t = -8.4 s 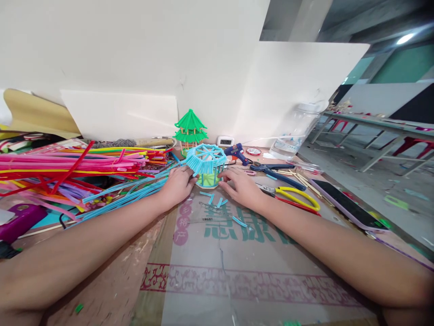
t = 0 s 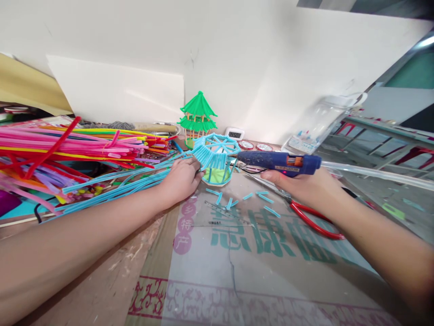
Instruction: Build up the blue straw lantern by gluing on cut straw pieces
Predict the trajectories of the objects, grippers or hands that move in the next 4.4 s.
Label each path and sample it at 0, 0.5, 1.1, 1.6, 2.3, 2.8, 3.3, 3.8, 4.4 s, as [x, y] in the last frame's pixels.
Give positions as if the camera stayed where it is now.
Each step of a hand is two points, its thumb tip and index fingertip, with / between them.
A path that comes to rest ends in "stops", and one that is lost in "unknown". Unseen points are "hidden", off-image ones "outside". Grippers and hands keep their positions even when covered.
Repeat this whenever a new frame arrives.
blue hot glue gun: [283, 162] [280, 165] [267, 135] [247, 143] [251, 142] stops
short blue straw piece: [262, 192] [262, 192] [262, 192] [262, 192] [263, 192] [248, 151] [233, 159] [231, 158] [228, 160]
right hand: [261, 171]/[253, 159] [259, 175]/[256, 166] [256, 143]/[256, 146] [240, 151]/[243, 153] [269, 190]/[265, 193] [244, 156]/[246, 153] [236, 160]/[233, 171] [230, 161]/[231, 174] [227, 162]/[226, 174]

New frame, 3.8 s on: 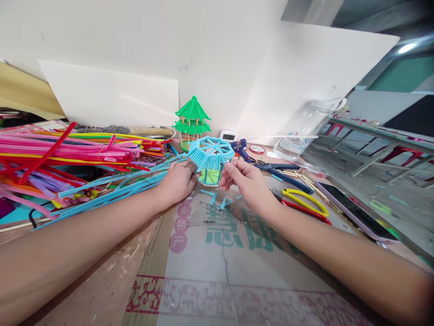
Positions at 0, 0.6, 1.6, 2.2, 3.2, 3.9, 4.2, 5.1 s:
right hand: [223, 163]/[224, 175] [219, 164]/[219, 175] [225, 161]/[226, 176] [224, 176]/[221, 157] [222, 179]/[220, 158] [253, 144]/[256, 151] [253, 150]/[251, 147] [240, 152]/[243, 153]

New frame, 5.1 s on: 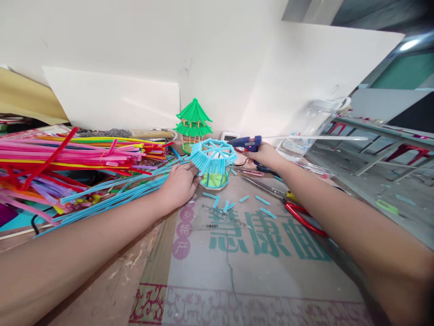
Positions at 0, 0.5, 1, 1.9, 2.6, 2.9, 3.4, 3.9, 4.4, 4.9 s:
blue hot glue gun: [248, 143] [294, 148] [290, 167] [284, 172] [280, 172] [281, 173] [279, 173] [278, 173] [282, 172] [284, 172]
right hand: [243, 154]/[246, 155] [268, 158]/[264, 156] [263, 173]/[260, 174] [259, 174]/[262, 169] [256, 175]/[256, 166] [256, 174]/[258, 170] [256, 176]/[258, 173] [256, 176]/[254, 168] [258, 175]/[260, 164] [258, 174]/[257, 162]

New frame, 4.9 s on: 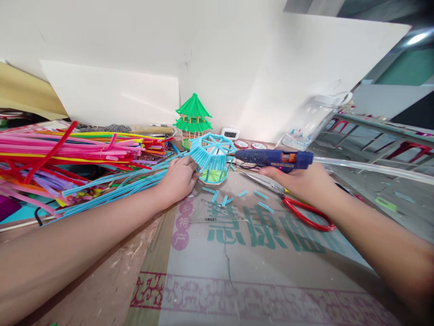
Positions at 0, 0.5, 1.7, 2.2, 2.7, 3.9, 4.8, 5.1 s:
blue hot glue gun: [277, 159] [277, 160] [276, 160] [281, 151] hidden [243, 144] stops
short blue straw piece: [243, 193] [243, 193] [243, 193] [243, 193] [243, 193] [243, 193] [243, 170] [236, 160]
right hand: [256, 168]/[256, 157] [255, 171]/[258, 160] [256, 171]/[261, 161] [265, 162]/[273, 180] unknown

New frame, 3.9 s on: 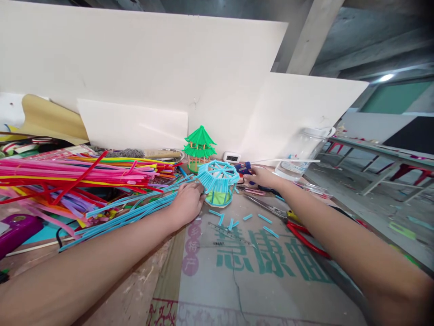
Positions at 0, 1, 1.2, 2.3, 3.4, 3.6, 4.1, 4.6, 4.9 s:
short blue straw piece: [248, 217] [247, 196] [241, 187] [242, 183] [239, 186] [238, 187] [235, 187] stops
right hand: [244, 176]/[247, 177] [253, 205]/[250, 210] [254, 191]/[245, 191] [245, 187]/[246, 184] [239, 190]/[242, 198] [237, 190]/[240, 198] [233, 189]/[237, 200] [231, 192]/[236, 202] [231, 192]/[236, 203]

